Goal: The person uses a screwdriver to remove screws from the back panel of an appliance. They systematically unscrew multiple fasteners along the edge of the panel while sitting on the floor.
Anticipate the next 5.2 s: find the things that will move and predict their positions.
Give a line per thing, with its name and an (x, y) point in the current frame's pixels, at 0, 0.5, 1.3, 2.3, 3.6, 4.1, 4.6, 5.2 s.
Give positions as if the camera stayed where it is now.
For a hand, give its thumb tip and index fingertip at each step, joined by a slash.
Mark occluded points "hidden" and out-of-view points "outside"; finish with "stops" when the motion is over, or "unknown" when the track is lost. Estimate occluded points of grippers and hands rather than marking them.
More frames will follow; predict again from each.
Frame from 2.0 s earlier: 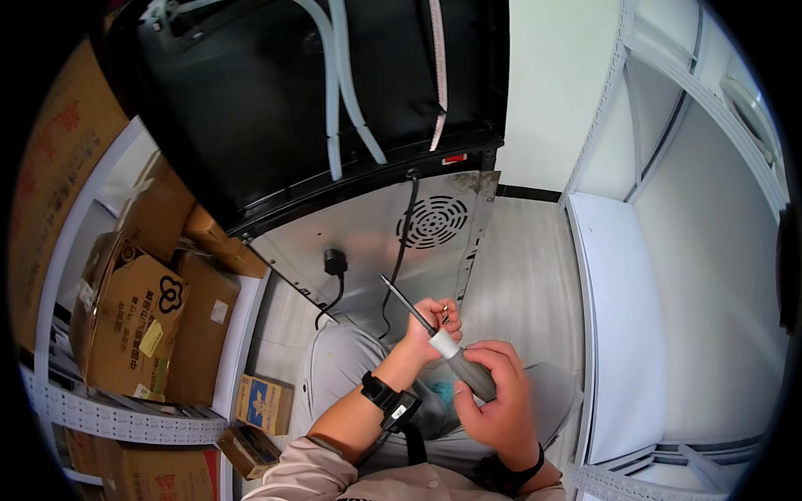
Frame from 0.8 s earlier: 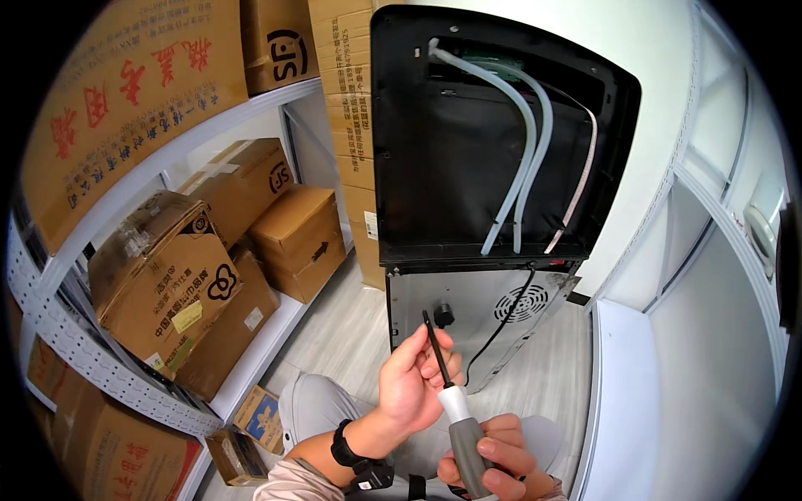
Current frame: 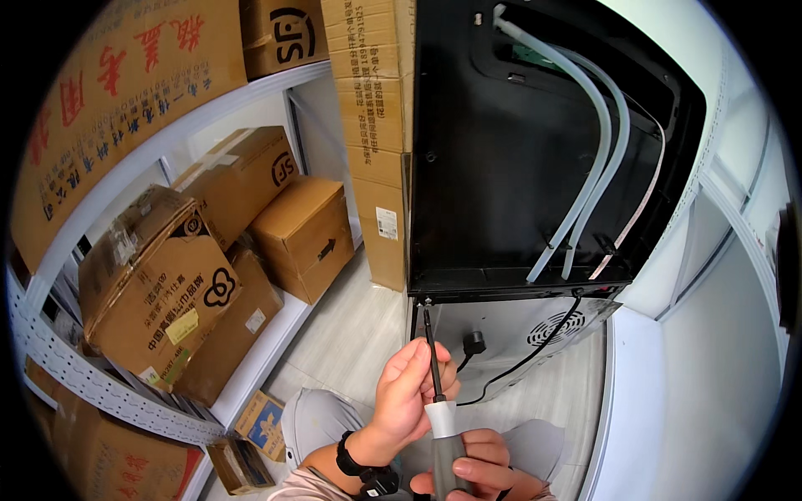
gray and white screwdriver: (442, 421) (440, 414) (449, 408) (455, 410) (463, 404) (458, 405) (451, 406) (442, 410)
left hand: (417, 343)/(443, 359) (419, 337)/(444, 353) (420, 315)/(445, 314) (416, 306)/(445, 313) (415, 307)/(444, 304) (415, 307)/(445, 304) (415, 314)/(443, 320) (418, 329)/(443, 350)
right hand: (420, 476)/(456, 500) (412, 471)/(444, 493) (424, 475)/(469, 480) (424, 472)/(474, 479) (434, 468)/(500, 463) (428, 469)/(492, 466) (440, 462)/(473, 469) (403, 483)/(465, 470)

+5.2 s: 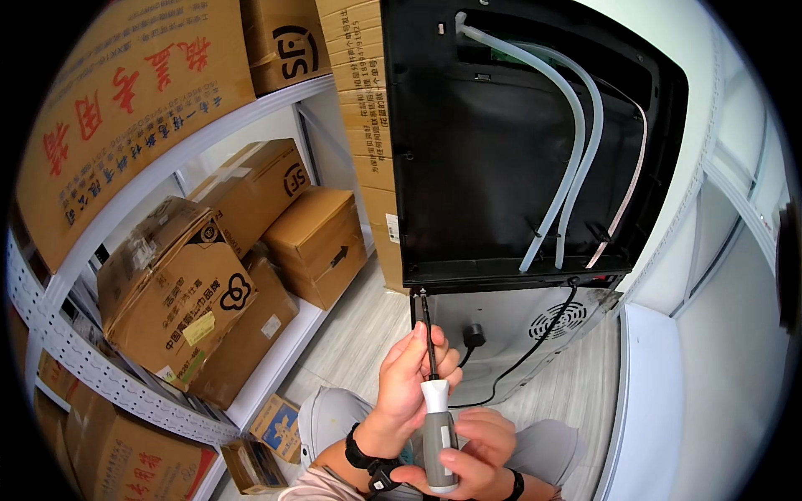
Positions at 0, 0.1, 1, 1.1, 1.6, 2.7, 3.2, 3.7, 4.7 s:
gray and white screwdriver: (436, 397) (440, 397) (448, 395) (448, 395) (457, 391) (472, 467) (466, 436) (450, 410) (440, 402)
left hand: (416, 322)/(439, 340) (415, 320)/(438, 337) (423, 330)/(447, 348) (423, 328)/(447, 345) (425, 326)/(447, 340) (403, 347)/(431, 368) (395, 341)/(404, 348) (417, 336)/(445, 342) (412, 328)/(438, 340)
right hand: (398, 469)/(452, 453) (414, 468)/(464, 459) (414, 454)/(481, 429) (422, 449)/(487, 430) (447, 439)/(500, 444) outside (453, 482)/(485, 479) (433, 454)/(489, 471) (423, 448)/(465, 464)

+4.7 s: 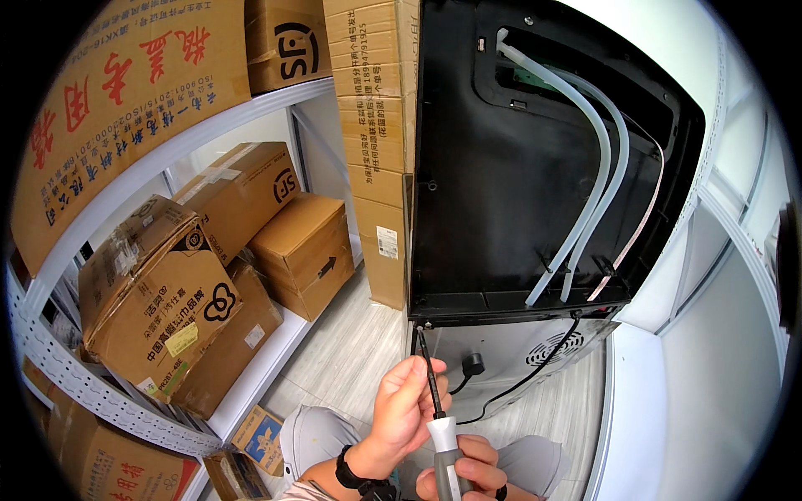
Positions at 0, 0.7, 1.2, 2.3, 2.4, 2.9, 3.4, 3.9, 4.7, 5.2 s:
gray and white screwdriver: (444, 435) (441, 434) (429, 430) (446, 435) (445, 440) (468, 456) (461, 433) (452, 433) stops
left hand: (413, 358)/(440, 371) (413, 352)/(437, 370) (408, 350)/(432, 368) (400, 335)/(435, 334) (400, 335)/(431, 335) (371, 340)/(379, 354) (413, 344)/(444, 352) (421, 346)/(441, 351) (418, 344)/(441, 350) (413, 337)/(439, 338)
right hand: (424, 478)/(472, 497) (436, 485)/(465, 483) (404, 496)/(442, 498) (431, 483)/(466, 494) (432, 486)/(468, 497) outside (433, 485)/(482, 498) (423, 488)/(468, 498) (416, 486)/(460, 496) (423, 479)/(470, 489)

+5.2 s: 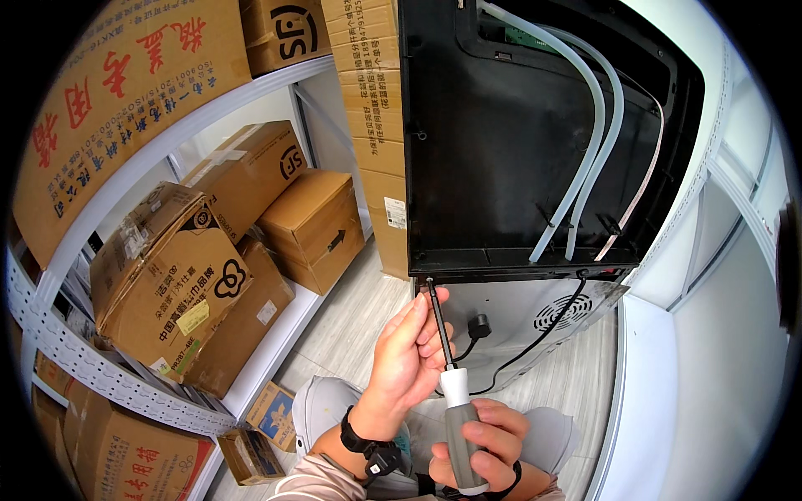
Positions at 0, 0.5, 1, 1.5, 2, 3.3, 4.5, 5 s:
gray and white screwdriver: (455, 390) (447, 390) (447, 388) (454, 386) (448, 386) (453, 412) (438, 415) (436, 413)
left hand: (417, 297)/(442, 298) (422, 304)/(445, 320) (420, 302)/(450, 310) (421, 302)/(451, 328) (424, 308)/(456, 320) (406, 307)/(418, 317) (409, 350)/(432, 359) (425, 365)/(442, 368)
right hand: (425, 444)/(471, 454) (430, 448)/(473, 441) (410, 476)/(478, 453) (442, 471)/(470, 468) (407, 455)/(478, 444) (443, 470)/(491, 466) (415, 456)/(423, 466) (414, 452)/(419, 463)

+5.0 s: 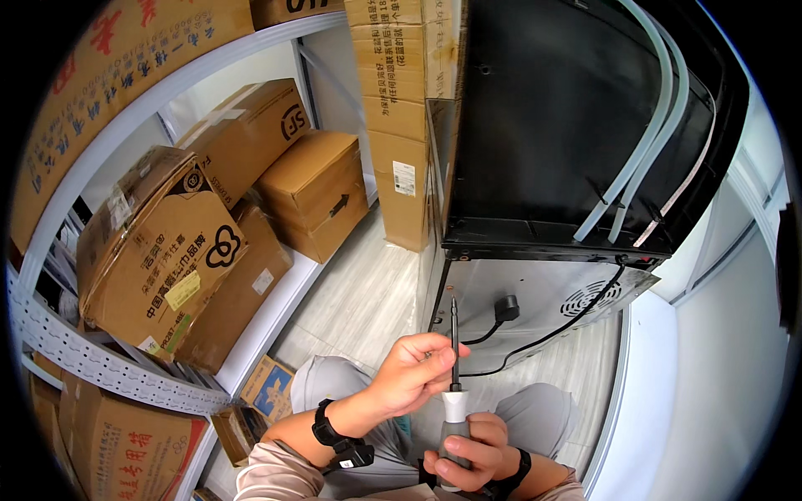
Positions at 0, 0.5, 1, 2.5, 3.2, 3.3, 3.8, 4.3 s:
right hand: (428, 447)/(436, 463) (428, 443)/(439, 452) (427, 442)/(441, 450) (429, 461)/(459, 473) (449, 452)/(481, 455) (430, 445)/(478, 445) (432, 446)/(461, 453) (426, 444)/(452, 444)

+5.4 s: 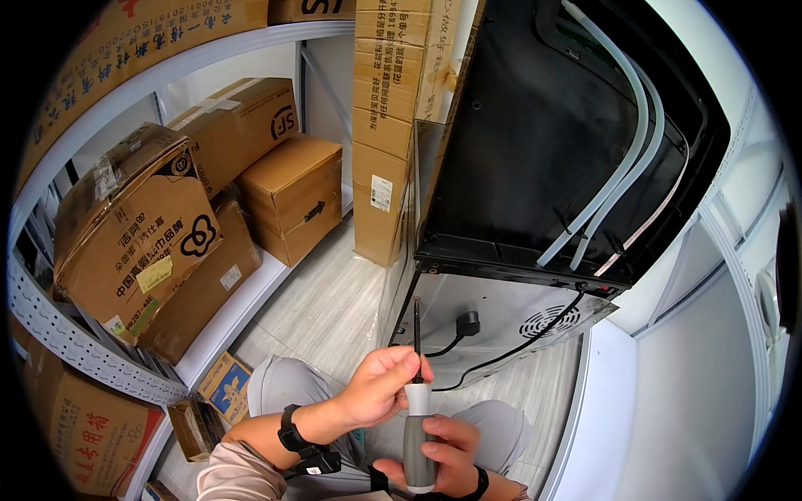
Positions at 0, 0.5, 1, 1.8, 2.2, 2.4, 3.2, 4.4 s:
gray and white screwdriver: (419, 398) (420, 398) (417, 403) (437, 414) (435, 414) (433, 413) (436, 413) (423, 402)
left hand: (411, 354)/(426, 376) (396, 312)/(426, 318) (402, 302)/(423, 311) (402, 297)/(414, 305) (402, 295)/(414, 305) (400, 295)/(413, 304) (400, 297)/(418, 302) (400, 301)/(419, 305)
right hand: (383, 454)/(423, 442) (392, 448)/(417, 448) (395, 452)/(407, 454) (419, 459)/(433, 466) (417, 458)/(432, 465) (416, 458)/(430, 465) (418, 457)/(430, 464) (406, 447)/(422, 451)

